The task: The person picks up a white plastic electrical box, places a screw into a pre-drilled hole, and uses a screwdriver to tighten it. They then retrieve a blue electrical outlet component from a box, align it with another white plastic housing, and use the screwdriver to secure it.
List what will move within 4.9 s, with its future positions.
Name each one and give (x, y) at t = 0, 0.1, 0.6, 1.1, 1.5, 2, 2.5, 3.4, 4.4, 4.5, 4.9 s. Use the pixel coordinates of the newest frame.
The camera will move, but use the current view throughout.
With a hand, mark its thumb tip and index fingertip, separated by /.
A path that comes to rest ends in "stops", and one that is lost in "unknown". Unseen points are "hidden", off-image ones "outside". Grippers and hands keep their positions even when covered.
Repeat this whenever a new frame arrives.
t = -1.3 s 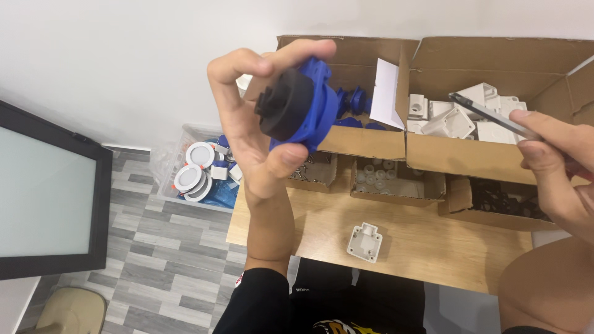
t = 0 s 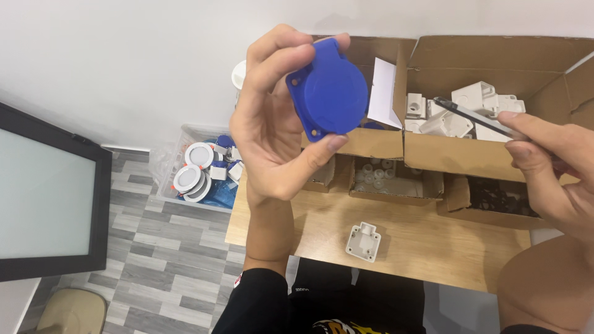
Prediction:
blue outlet with hinged lid: (329, 92) (323, 91) (305, 102) (360, 89) (429, 111) (437, 119) (438, 123) (433, 129) (428, 133) (427, 135) (425, 140)
screwdriver with red handle: (512, 134) (511, 133) (515, 134) (509, 135) (493, 172) (453, 187) (455, 190) (451, 197) (498, 200) (521, 196) (577, 158)
left hand: (342, 136)/(307, 56) (342, 132)/(303, 58) (331, 127)/(295, 36) (384, 130)/(367, 46) (405, 139)/(458, 63) (432, 104)/(472, 51) (435, 105)/(482, 72) (425, 102)/(481, 90) (415, 103)/(462, 112) (415, 102)/(468, 115) (417, 103)/(474, 116)
right hand: (517, 142)/(510, 117) (516, 142)/(510, 116) (524, 137)/(516, 117) (521, 134)/(518, 114) (459, 144)/(495, 111) (419, 154)/(462, 115) (424, 151)/(462, 115) (426, 148)/(457, 121) (462, 174)/(463, 124) (479, 169)/(469, 122) (519, 143)/(482, 155)

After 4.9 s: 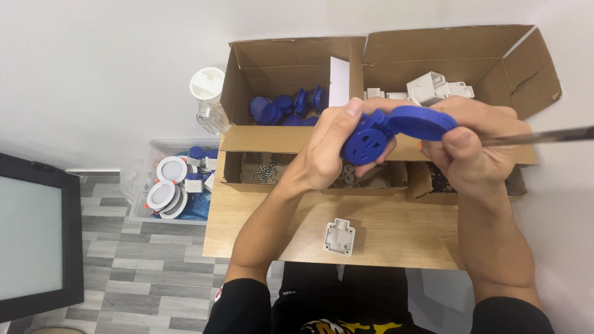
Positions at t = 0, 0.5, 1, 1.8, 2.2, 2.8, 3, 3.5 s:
screwdriver with red handle: (506, 140) (510, 124) (508, 153) (442, 177) (425, 186) (414, 197) (411, 197) (405, 196)
left hand: (358, 101)/(416, 109) (359, 105)/(410, 117) (360, 104)/(417, 109) (357, 103)/(409, 101) (357, 105)/(408, 98) (357, 111)/(410, 100) (355, 113)/(411, 101) (362, 125)/(409, 84)
right hand: (453, 131)/(429, 144) (457, 117)/(413, 129) (443, 141)/(416, 125) (392, 170)/(402, 116) (370, 168)/(399, 115) (363, 165)/(396, 125) (362, 162)/(396, 125) (365, 155)/(394, 124)

